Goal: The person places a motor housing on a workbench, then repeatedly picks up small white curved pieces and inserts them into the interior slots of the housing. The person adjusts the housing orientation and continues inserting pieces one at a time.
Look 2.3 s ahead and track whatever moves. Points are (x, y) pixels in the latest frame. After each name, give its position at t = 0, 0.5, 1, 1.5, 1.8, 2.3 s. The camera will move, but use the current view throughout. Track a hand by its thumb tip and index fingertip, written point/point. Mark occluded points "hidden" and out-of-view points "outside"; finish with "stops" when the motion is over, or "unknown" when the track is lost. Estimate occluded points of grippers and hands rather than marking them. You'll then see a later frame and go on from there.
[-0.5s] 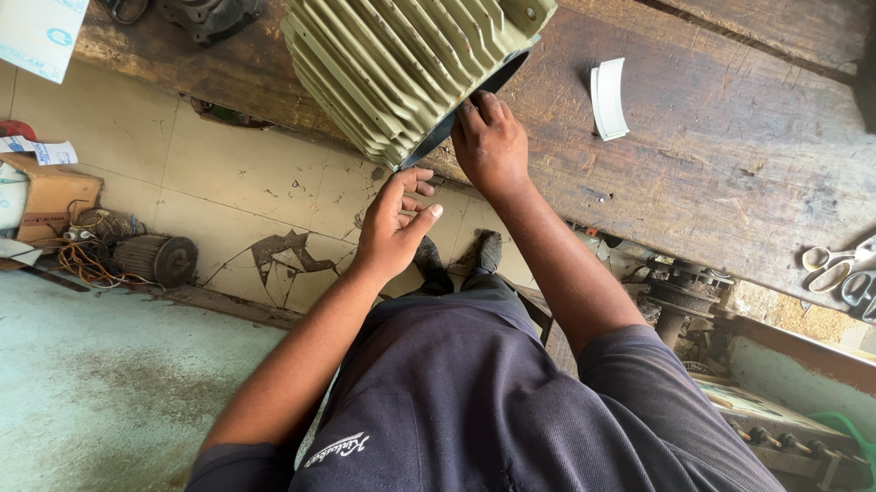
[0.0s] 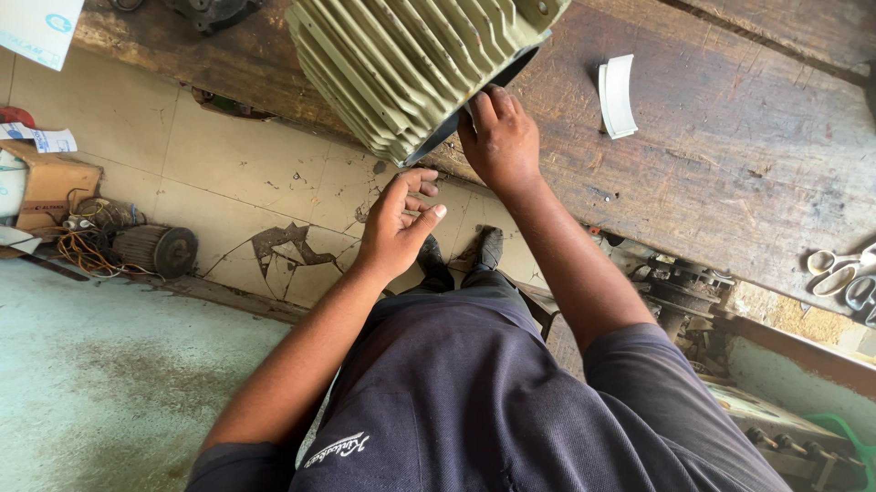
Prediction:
left hand: (441, 210)/(433, 175) (451, 207)/(444, 169) (435, 194)/(427, 152) (437, 170)/(419, 132) (444, 163)/(419, 123) (442, 168)/(423, 130)

